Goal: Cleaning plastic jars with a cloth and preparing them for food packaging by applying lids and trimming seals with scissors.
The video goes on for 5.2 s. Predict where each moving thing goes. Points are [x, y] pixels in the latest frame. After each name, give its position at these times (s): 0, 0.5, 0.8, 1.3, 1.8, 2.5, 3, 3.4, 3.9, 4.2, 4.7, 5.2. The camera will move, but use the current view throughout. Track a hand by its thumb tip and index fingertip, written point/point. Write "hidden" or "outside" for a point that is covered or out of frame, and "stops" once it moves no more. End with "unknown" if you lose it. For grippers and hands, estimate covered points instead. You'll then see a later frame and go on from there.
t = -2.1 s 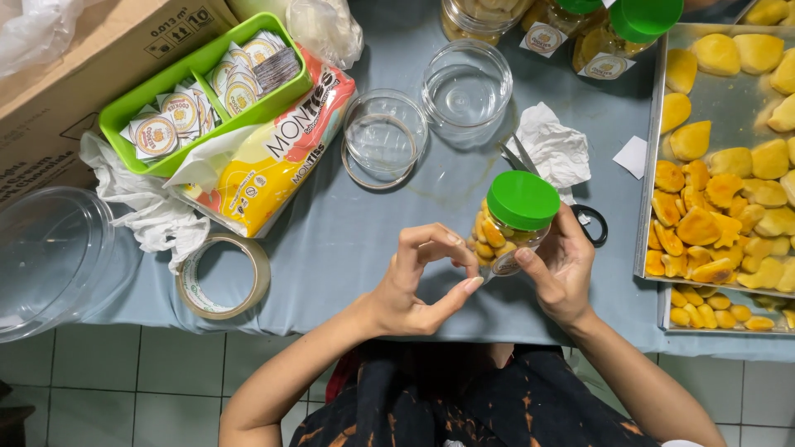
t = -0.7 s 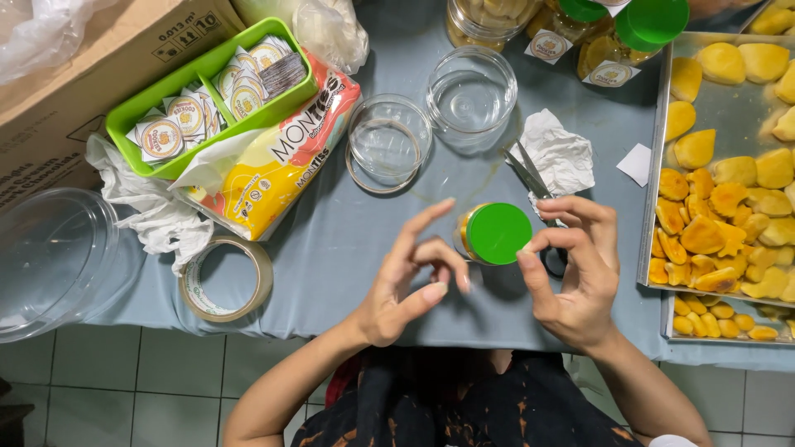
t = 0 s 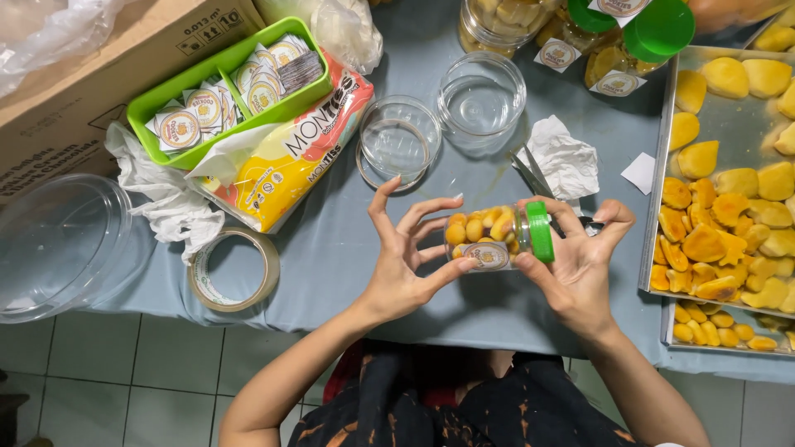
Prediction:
small plastic cookie jar with green lid: [497, 236] [492, 246] [462, 256] [464, 257] [467, 263] [468, 258] [468, 257] [471, 265] [477, 233] [490, 223] [538, 222] [677, 113]
left hand: [473, 265]/[401, 177] [477, 271]/[413, 188] [476, 277]/[414, 197] [477, 275]/[420, 202] [481, 289]/[430, 218] [477, 280]/[430, 224] [478, 280]/[430, 226] [480, 292]/[433, 238] [454, 250]/[408, 211] [474, 258]/[417, 203] [507, 245]/[457, 169] [484, 233]/[461, 193]
right hand: [519, 255]/[591, 216] [496, 269]/[569, 224] [507, 266]/[503, 267] [494, 262]/[496, 262] [496, 268]/[502, 266] [497, 277]/[499, 270] [498, 276]/[503, 265] [492, 277]/[503, 263] [479, 269]/[491, 187] [499, 243]/[519, 170] [523, 257]/[564, 179] [630, 148]/[695, 75]

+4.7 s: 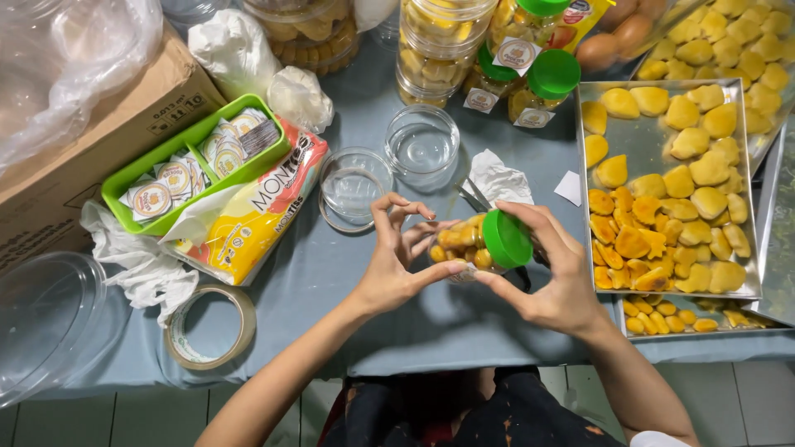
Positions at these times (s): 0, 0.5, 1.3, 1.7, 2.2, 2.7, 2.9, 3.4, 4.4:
small plastic cookie jar with green lid: [482, 243] [581, 141] [558, 134] stops
small plastic cookie jar with green lid: [543, 89] [543, 89] [631, 48] [484, 227] [455, 222] stops
left hand: [464, 268]/[411, 207] [444, 260]/[418, 228] [416, 251]/[403, 234] [413, 252]/[383, 250] [426, 277]/[396, 285] [438, 275]/[407, 271] [433, 269]/[415, 256] [451, 267]/[429, 245] [452, 261]/[423, 244]
right hand: [478, 276]/[499, 204] [556, 172]/[593, 108] [608, 31]/[680, 7] [481, 256]/[489, 197] [444, 262]/[447, 256] [455, 253]/[457, 251] [464, 234]/[469, 232] [460, 243]/[466, 239] [463, 232]/[472, 224]

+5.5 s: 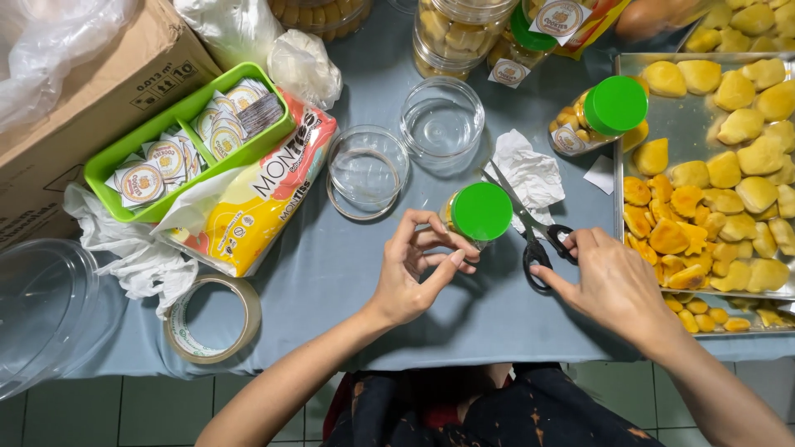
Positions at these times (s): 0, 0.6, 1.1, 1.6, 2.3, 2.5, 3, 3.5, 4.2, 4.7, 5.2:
small plastic cookie jar with green lid: [477, 214] [477, 214] [477, 214] [477, 214] [477, 214] [477, 214] [477, 214] [477, 214] [461, 208] [474, 216] [474, 216]
black-handled scissors: [530, 226] [594, 304] [541, 309] [538, 306] [538, 304] [542, 309] [543, 216] [543, 208] stops
left hand: [460, 253]/[442, 239] [471, 257]/[445, 241] [470, 259]/[444, 240] [472, 259]/[446, 240] [470, 260]/[445, 240] [464, 261]/[444, 242] [442, 286]/[440, 257] [461, 320]/[466, 295] [475, 247]/[442, 176] [477, 255]/[455, 178] [477, 257]/[453, 179]
right hand: [536, 271]/[573, 248] [628, 377]/[611, 346] [553, 383]/[590, 333] [583, 326]/[584, 341] [561, 322]/[580, 342] [583, 380]/[591, 334] [550, 267]/[584, 244] [512, 286]/[514, 279] [513, 258]/[505, 253] [499, 246]/[498, 244] [494, 246]/[498, 246]

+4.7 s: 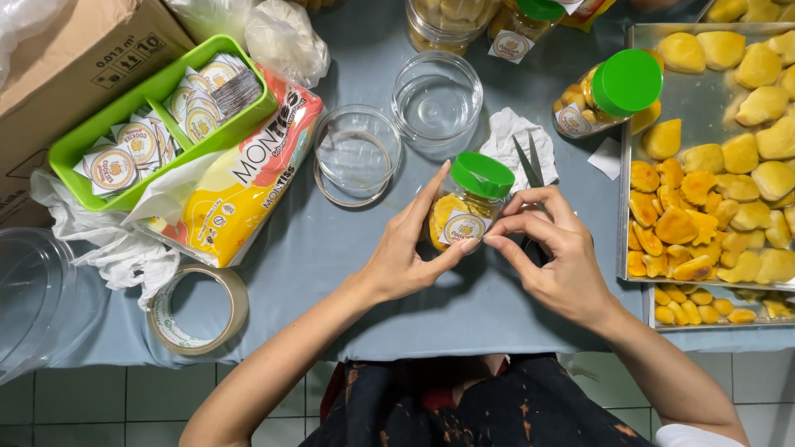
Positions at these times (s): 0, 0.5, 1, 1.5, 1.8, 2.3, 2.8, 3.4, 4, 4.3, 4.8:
small plastic cookie jar with green lid: [468, 204] [467, 203] [466, 204] [464, 206] [471, 223] [452, 207] [461, 212] [478, 230] stops
black-handled scissors: [537, 186] [537, 186] [537, 186] [537, 186] [537, 186] [537, 186] [537, 186] [537, 186] [555, 200] [548, 201] [576, 256]
left hand: [471, 244]/[449, 162] [471, 246]/[446, 164] [470, 249]/[433, 171] [470, 249]/[427, 178] [476, 251]/[440, 202] [466, 255]/[412, 182] [474, 261]/[435, 180] [488, 278]/[473, 255] [488, 279]/[456, 191] [463, 269]/[455, 176] [436, 252]/[437, 252]
right hand: [494, 235]/[494, 233] [489, 235]/[493, 235] [490, 242]/[495, 244] [497, 242]/[498, 238] [503, 245]/[504, 239] [499, 238]/[499, 225] [486, 243]/[499, 204] [536, 250]/[553, 234] [549, 254]/[593, 215] [556, 248]/[590, 218] [576, 297]/[576, 259]

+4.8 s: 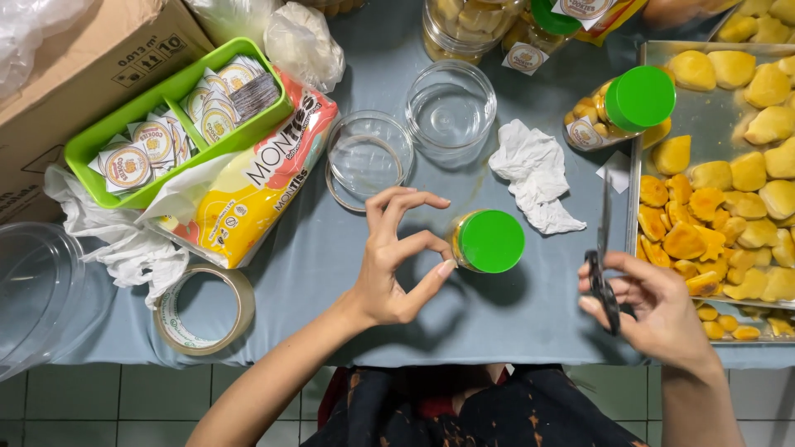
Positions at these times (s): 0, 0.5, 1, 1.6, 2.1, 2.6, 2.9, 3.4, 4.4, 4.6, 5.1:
black-handled scissors: [599, 273] [554, 347] [543, 337] [538, 333] [537, 329] [526, 325] [529, 323] [541, 335] stops
left hand: [448, 262]/[448, 261] [461, 262]/[459, 270] [458, 264]/[461, 274] [450, 266]/[454, 269] [449, 269]/[460, 263] [459, 274]/[462, 265] [457, 275]/[463, 259] [481, 269]/[468, 267] [468, 263]/[467, 263] stops
right hand: [583, 310]/[583, 272] [604, 401]/[579, 412] [547, 391]/[579, 388] [554, 353]/[587, 382] [579, 387]/[597, 376] [581, 373]/[572, 387] [574, 369]/[572, 379] [583, 386]/[575, 397] [564, 361]/[583, 387] [547, 371]/[571, 393] [551, 373]/[578, 395]

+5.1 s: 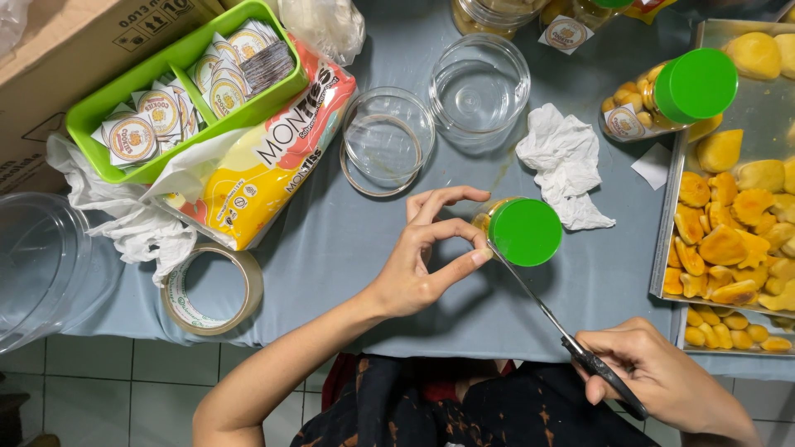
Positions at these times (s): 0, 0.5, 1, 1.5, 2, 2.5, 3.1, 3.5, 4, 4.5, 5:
black-handled scissors: [568, 339] [561, 335] [594, 354] [581, 346] [579, 351] [597, 325] [576, 321] [578, 356] [556, 349] [544, 331] [543, 333]
left hand: [487, 256]/[485, 256] [470, 251]/[478, 233] [501, 264]/[494, 258] [494, 260]/[489, 259] [485, 253]/[482, 254] [501, 253]/[486, 229] [491, 249]/[484, 236] [491, 250]/[466, 220] [487, 255]/[463, 229] stops
right hand: [566, 372]/[593, 396] [583, 383]/[583, 388] [602, 413]/[651, 396] [618, 394]/[625, 386] [611, 402]/[608, 403] [606, 384]/[601, 367] [589, 393]/[600, 368] [627, 407]/[598, 415] [583, 403]/[574, 403] [575, 388]/[559, 383] [560, 386]/[568, 377]

